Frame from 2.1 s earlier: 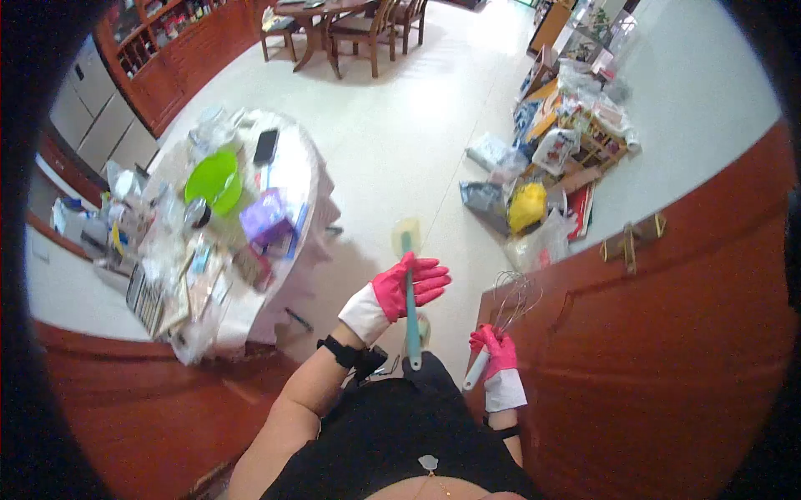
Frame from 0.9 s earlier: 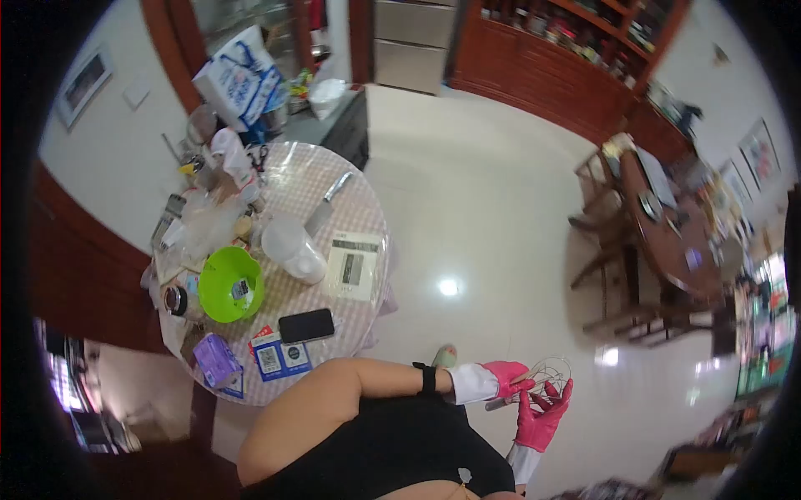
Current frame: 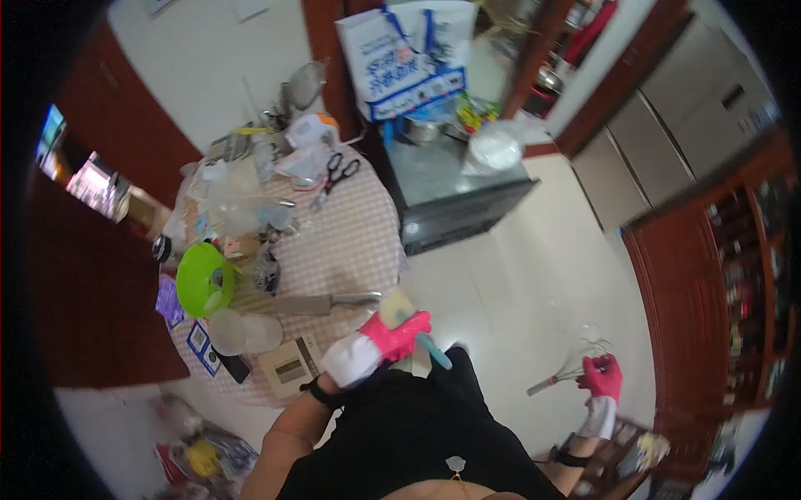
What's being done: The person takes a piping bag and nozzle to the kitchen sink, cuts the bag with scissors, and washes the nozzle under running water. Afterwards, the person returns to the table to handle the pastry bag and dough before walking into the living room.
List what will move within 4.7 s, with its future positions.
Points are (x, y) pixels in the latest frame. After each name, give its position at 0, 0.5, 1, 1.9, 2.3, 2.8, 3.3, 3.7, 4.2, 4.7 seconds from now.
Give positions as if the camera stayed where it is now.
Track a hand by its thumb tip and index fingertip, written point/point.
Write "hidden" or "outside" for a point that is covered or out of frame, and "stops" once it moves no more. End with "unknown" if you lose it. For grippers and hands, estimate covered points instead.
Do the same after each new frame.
teal-handled spatula: (416, 330) (274, 183) (257, 148) (249, 145) (259, 126) (276, 97) (264, 115) hidden hidden hidden
wire whisk: (576, 369) (541, 64) (313, 73) (273, 105) (268, 103) stops
left hand: (372, 348)/(388, 337) (256, 174)/(261, 171) (257, 123)/(261, 133) (251, 126)/(254, 131) (267, 117)/(266, 118) (277, 95)/(273, 99) (289, 106)/(270, 117) (480, 181)/(464, 168) (578, 138)/(582, 147) (603, 145)/(600, 151)
right hand: (586, 356)/(593, 358) (546, 57)/(542, 58) (322, 57)/(321, 58) (274, 100)/(282, 98) (270, 104)/(272, 96) (322, 77)/(318, 74) (424, 143)/(419, 142) (501, 171)/(491, 184) (619, 171)/(619, 161) (610, 146)/(614, 151)

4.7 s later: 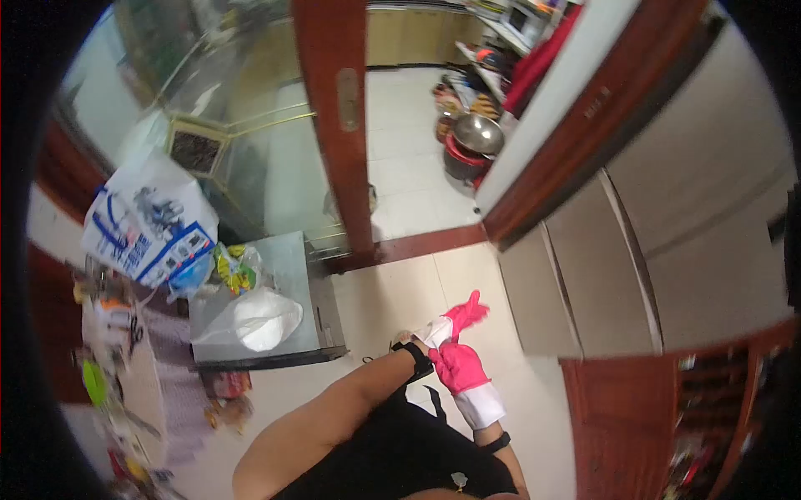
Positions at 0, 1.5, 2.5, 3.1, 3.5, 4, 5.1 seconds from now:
clear plastic piping bag: (100, 328) (100, 328) (97, 323) (133, 421) (147, 421) (174, 404) (460, 203)
metal piping nozzle: hidden hidden hidden (151, 455) (164, 466) (192, 469) (474, 212)
left hand: (476, 300)/(478, 302) outside/(199, 498) (149, 461)/(154, 454) (144, 457)/(146, 451) (156, 462)/(159, 454) (184, 465)/(190, 452) (466, 198)/(483, 205)
right hand: (432, 350)/(444, 357) (133, 385)/(135, 377) (97, 351)/(98, 346) (145, 451)/(144, 448) (148, 445)/(149, 442) (179, 432)/(179, 432) (502, 230)/(486, 234)

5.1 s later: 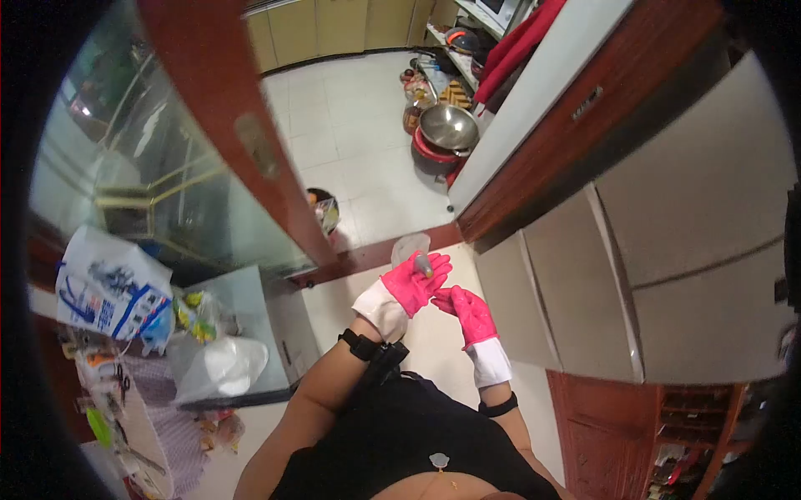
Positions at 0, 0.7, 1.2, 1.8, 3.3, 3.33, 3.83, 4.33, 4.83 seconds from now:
clear plastic piping bag: (411, 249) (404, 53) (301, 11) (186, 49) (171, 62) (172, 58) (175, 42) stops
metal piping nozzle: (424, 265) (405, 87) (312, 41) hidden hidden hidden hidden (165, 67) (162, 70)
grey kitchen scissors: hidden hidden (170, 5) (170, 5) (159, 15) (159, 15) (164, 5) (182, 29) (186, 44)
left hand: (413, 252)/(436, 252) (395, 71)/(411, 78) (308, 32)/(313, 34) (187, 60)/(180, 77) (171, 66)/(171, 71) (169, 63)/(170, 68) (179, 43)/(171, 52) (175, 60)/(166, 66) (170, 62)/(164, 73)
right hand: (456, 288)/(439, 288) (430, 98)/(431, 96) (325, 37)/(324, 36) outside (156, 25)/(158, 25) (156, 25)/(158, 24) (169, 16)/(168, 17) (194, 32)/(187, 37) (203, 45)/(197, 49)

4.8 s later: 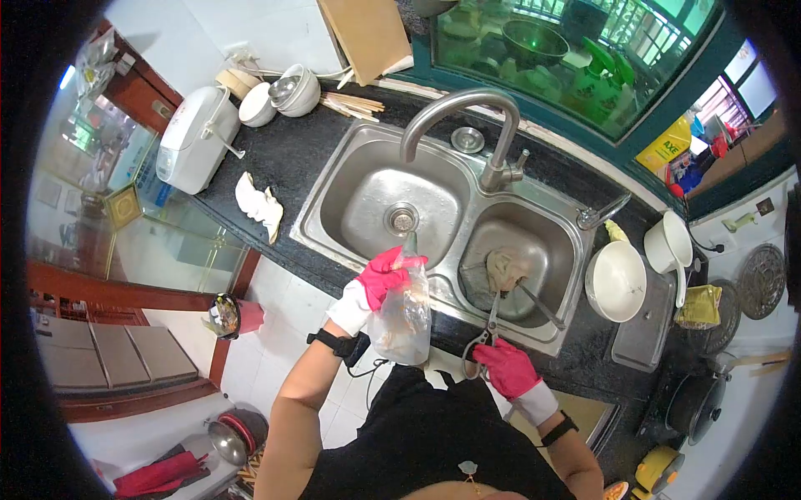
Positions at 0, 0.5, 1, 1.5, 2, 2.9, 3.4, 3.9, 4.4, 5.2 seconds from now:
clear plastic piping bag: (403, 319) (421, 315) (431, 331) (438, 357) (422, 350) (415, 270) (436, 271) (359, 273) (272, 285) (226, 315)
metal piping nozzle: (411, 244) (423, 244) (461, 258) (479, 279) (453, 283) (377, 223) (380, 229) (313, 247) (223, 320) (206, 396)
grey kitchen scissors: (486, 335) (502, 332) (501, 327) (493, 325) (465, 311) (591, 361) stops
left hand: (406, 275)/(414, 246) (421, 273)/(429, 256) (444, 294)/(454, 247) (463, 314)/(473, 260) (445, 306)/(461, 270) (394, 235)/(380, 205) (405, 243)/(381, 208) (333, 263)/(309, 229) (210, 324)/(218, 307) (201, 398)/(208, 391)
right hand: (486, 368)/(479, 352) (505, 350)/(516, 331) (506, 337)/(494, 322) (506, 347)/(488, 321) (478, 336)/(470, 310) (579, 371)/(600, 358) (487, 325)/(518, 277) (376, 293)/(385, 260) (274, 285)/(276, 280) (222, 310)/(224, 310)

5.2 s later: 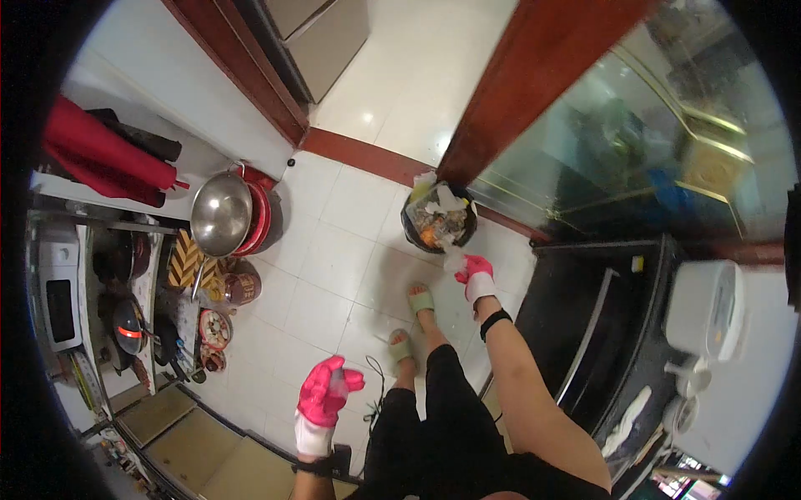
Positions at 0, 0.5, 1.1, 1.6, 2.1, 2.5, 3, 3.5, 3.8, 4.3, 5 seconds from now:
clear plastic piping bag: (454, 259) (420, 231) (420, 223) (425, 226) (425, 226) (425, 226) hidden hidden hidden hidden hidden
metal piping nozzle: (338, 382) (364, 332) (382, 309) (408, 247) (444, 265) (525, 370) (572, 499) outside outside outside hidden
clear plastic bag tip: hidden hidden hidden hidden hidden hidden hidden hidden outside (608, 480) (440, 206)
left hand: (325, 369)/(343, 357) (359, 321)/(363, 318) (382, 305)/(377, 292) (410, 243)/(416, 239) (447, 266)/(454, 260) (540, 375)/(548, 368) outside outside outside/(600, 499) (625, 473)/(625, 466) (441, 205)/(442, 210)
right hand: (464, 254)/(463, 252) (421, 221)/(421, 222) (415, 234)/(422, 225) (416, 234)/(405, 229) (449, 253)/(436, 247) (543, 359)/(531, 345) (598, 496)/(598, 479) outside outside outside (573, 481)/(572, 478)

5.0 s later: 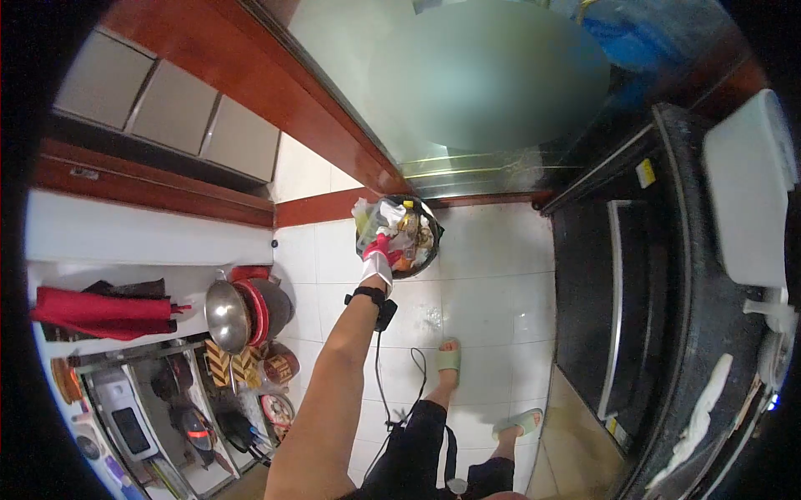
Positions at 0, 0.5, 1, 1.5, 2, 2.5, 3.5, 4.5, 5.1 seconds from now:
metal piping nozzle: hidden hidden (652, 483) (665, 490) outside (651, 498) (658, 494) outside outside
left hand: (380, 232)/(389, 234) (383, 238)/(388, 238) (653, 484)/(646, 477) outside (683, 469)/(681, 459) (641, 473)/(644, 463) (653, 489)/(651, 485) outside outside/(651, 494)
right hand: (653, 472)/(654, 466) (655, 474)/(655, 469) (655, 495)/(657, 486) outside unknown

